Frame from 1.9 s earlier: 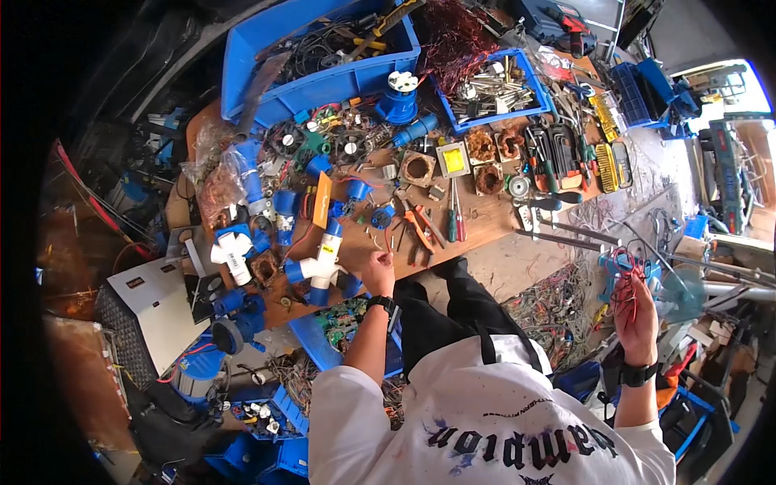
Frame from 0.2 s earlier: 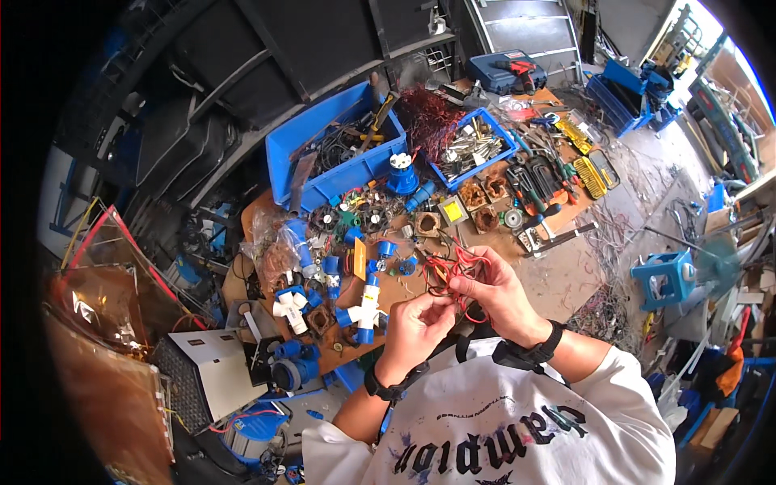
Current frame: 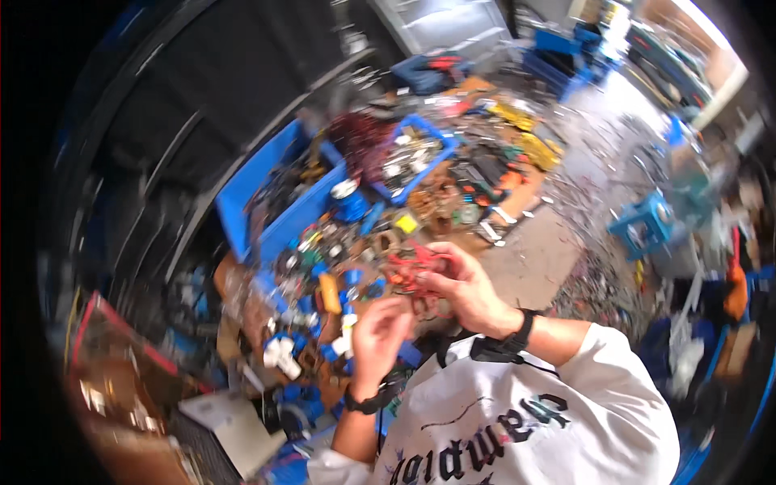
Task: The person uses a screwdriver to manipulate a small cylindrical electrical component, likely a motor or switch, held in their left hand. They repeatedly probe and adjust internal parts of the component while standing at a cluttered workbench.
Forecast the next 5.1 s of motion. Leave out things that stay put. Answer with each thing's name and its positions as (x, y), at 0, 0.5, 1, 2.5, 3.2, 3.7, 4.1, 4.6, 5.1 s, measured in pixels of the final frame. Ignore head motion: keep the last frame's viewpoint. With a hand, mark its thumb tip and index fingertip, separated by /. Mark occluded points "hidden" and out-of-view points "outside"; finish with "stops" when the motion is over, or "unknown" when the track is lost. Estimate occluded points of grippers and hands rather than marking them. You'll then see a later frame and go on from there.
bundle of red and black wires: (416, 269) (568, 249) (563, 275) hidden hidden hidden hidden hidden hidden
yellow-brown circuit board with wires: (329, 292) (329, 292) (329, 292) (329, 292) (325, 297) (333, 296) (328, 305) (329, 310) (332, 315)
left hand: (406, 316)/(403, 302) (355, 308)/(358, 311) (356, 324)/(357, 326) (362, 359)/(363, 358) (344, 315)/(333, 312) (343, 305)/(321, 305) (334, 315)/(319, 310) (335, 318)/(315, 317) (337, 328)/(319, 323)
right hand: (423, 277)/(422, 254) (572, 245)/(574, 236) (566, 273)/(567, 270) (595, 183)/(593, 178) (451, 236)/(450, 236) (484, 245)/(486, 247) (487, 250)/(489, 253) (490, 258)/(491, 259) (497, 264)/(498, 265)

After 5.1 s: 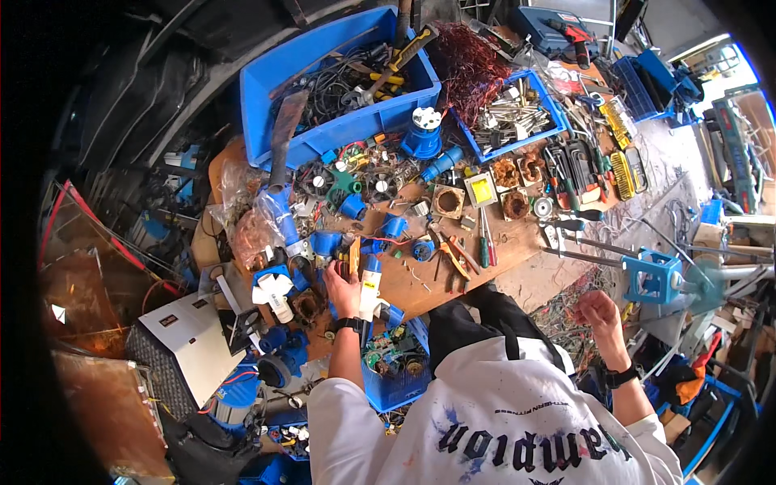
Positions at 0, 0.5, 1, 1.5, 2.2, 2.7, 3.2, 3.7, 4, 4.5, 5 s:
small round metal motor component: hidden hidden (329, 339) (334, 338) (332, 334) (318, 336) (488, 340) (684, 336) (699, 340) (709, 339) (710, 341)
left hand: (353, 274)/(334, 263) (379, 288)/(373, 283) (319, 339)/(315, 338) (341, 338)/(327, 337) (338, 333)/(321, 333) (327, 333)/(309, 332) (509, 356)/(480, 327) (683, 366)/(690, 304) (692, 357)/(709, 325) (703, 356)/(721, 334) (705, 361)/(716, 332)
right hand: (584, 304)/(581, 303) (582, 304)/(579, 302) (573, 292)/(569, 291) (556, 282)/(552, 278) (557, 286)/(553, 284) (553, 290)/(550, 286) (564, 325)/(555, 309) (690, 341)/(700, 326) (704, 344)/(716, 335) (708, 344)/(717, 337) (710, 345)/(718, 340)

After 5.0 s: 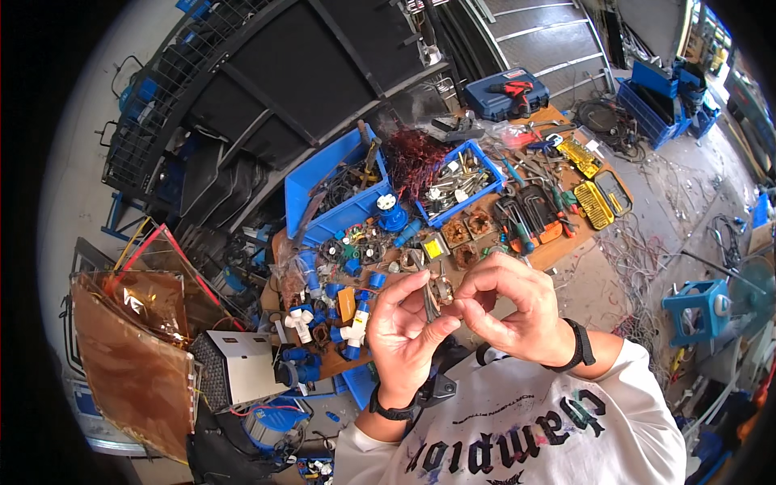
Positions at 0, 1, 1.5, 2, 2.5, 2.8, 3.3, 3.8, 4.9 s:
small round metal motor component: (440, 292) (424, 302) (419, 314) (418, 309) (414, 303) (409, 297) (409, 306) stops
left hand: (456, 321)/(421, 274) (416, 327)/(410, 272) (434, 342)/(403, 297) (419, 334)/(410, 284) (382, 320)/(413, 273) (378, 305)/(404, 266) (392, 320)/(393, 278) (409, 329)/(403, 289) (407, 317)/(401, 284)
right hand: (463, 303)/(467, 294) (454, 302)/(453, 289) (440, 318)/(439, 308) (440, 310)/(436, 298) (433, 323)/(434, 283) (439, 305)/(443, 277) (431, 320)/(433, 299) (436, 319)/(439, 305) (432, 305)/(434, 294)

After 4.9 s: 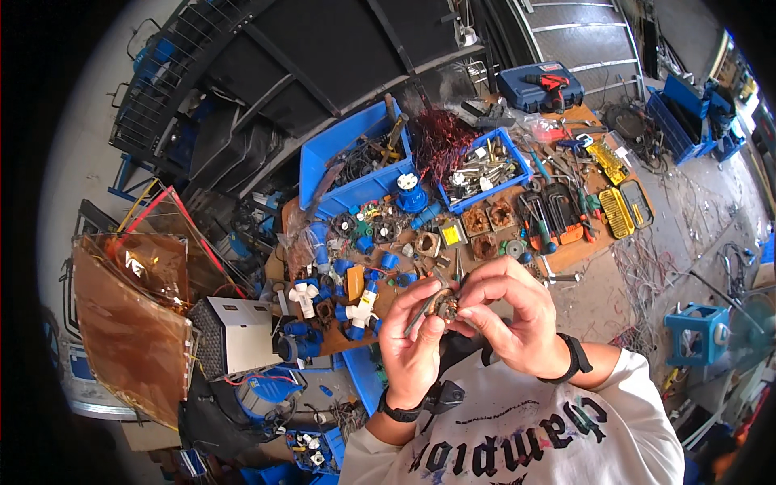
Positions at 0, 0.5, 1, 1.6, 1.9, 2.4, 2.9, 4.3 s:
small round metal motor component: (445, 308) (349, 327) (323, 339) (317, 340) (319, 337) (323, 337) (323, 341) (358, 248)
green-handled flathead screwdriver: hidden (457, 279) (457, 279) (457, 279) (457, 279) (457, 279) (458, 277) (433, 251)
left hand: (438, 322)/(433, 283) (341, 330)/(342, 319) (317, 340)/(318, 336) (312, 340)/(314, 336) (312, 336)/(314, 331) (318, 338)/(318, 334) (316, 340)/(318, 337) (351, 256)/(357, 234)
right hand: (465, 310)/(471, 300) (487, 295)/(487, 290) (469, 298)/(474, 292) (471, 304)/(477, 299) (467, 301)/(472, 299) (458, 301)/(467, 289) (459, 296)/(470, 292) (455, 280)/(450, 281)

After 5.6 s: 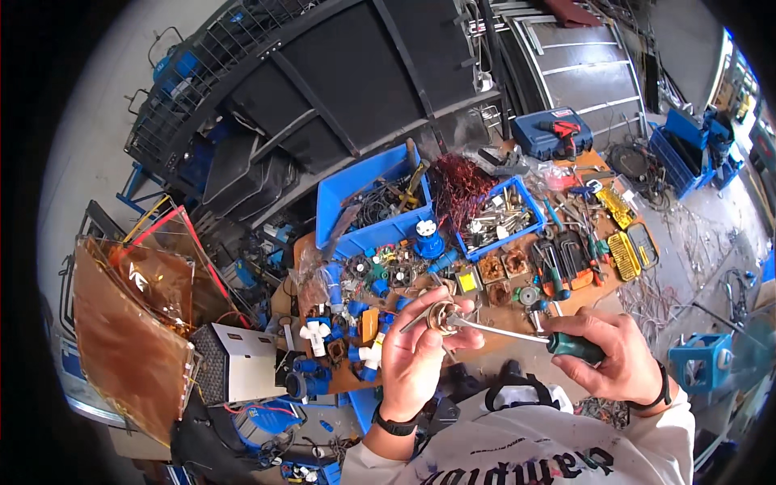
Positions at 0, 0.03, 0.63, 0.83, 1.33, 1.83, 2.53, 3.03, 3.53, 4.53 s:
small round metal motor component: (444, 318) (445, 319) (455, 327) (457, 325) (460, 331) (469, 334) (463, 333) (448, 342) (449, 343) (458, 358)
green-handled flathead screwdriver: (533, 338) (537, 340) (548, 346) (551, 348) (554, 350) (566, 352) (557, 358) (540, 359) (549, 365) (551, 369)
left hand: (432, 336)/(440, 292) (431, 337)/(440, 293) (434, 340)/(454, 294) (439, 337)/(456, 294) (448, 344)/(455, 304) (468, 355)/(459, 308) (468, 352)/(444, 312) (455, 365)/(428, 316) (459, 365)/(427, 324) (462, 385)/(442, 331)
right hand: (561, 361)/(553, 328) (563, 361)/(555, 327) (575, 369)/(570, 336) (577, 372)/(572, 339) (580, 377)/(577, 343) (594, 374)/(586, 342) (589, 379)/(577, 347) (569, 384)/(559, 354) (578, 386)/(568, 355) (581, 394)/(571, 364)

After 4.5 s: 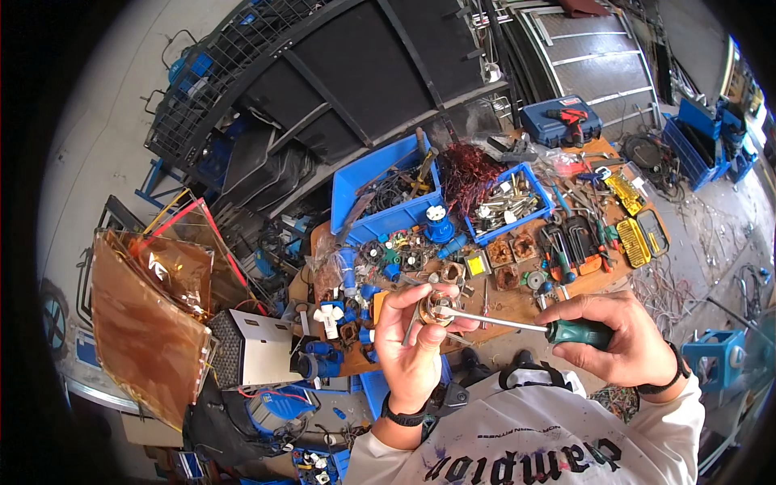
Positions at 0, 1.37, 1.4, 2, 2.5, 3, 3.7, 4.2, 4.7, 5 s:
small round metal motor component: (436, 308) (436, 309) (437, 308) (440, 309) (441, 302) (444, 299) (480, 296) stops
green-handled flathead screwdriver: (531, 327) (537, 330) (537, 330) (533, 332) (534, 327) (535, 320) (532, 268) (510, 275) (519, 270) (504, 282)
left hand: (437, 332)/(424, 284) (446, 329)/(419, 289) (447, 329)/(419, 289) (449, 328)/(425, 288) (451, 322)/(424, 284) (453, 318)/(427, 281) (504, 315)/(469, 289) (493, 309)/(472, 292) unknown
right hand: (562, 355)/(549, 321) (571, 349)/(555, 317) (573, 350)/(555, 317) (564, 352)/(551, 323) (567, 350)/(552, 316) (566, 344)/(553, 317) (523, 328)/(524, 291) (500, 308)/(507, 293) (502, 311)/(507, 290) (497, 313)/(505, 297)

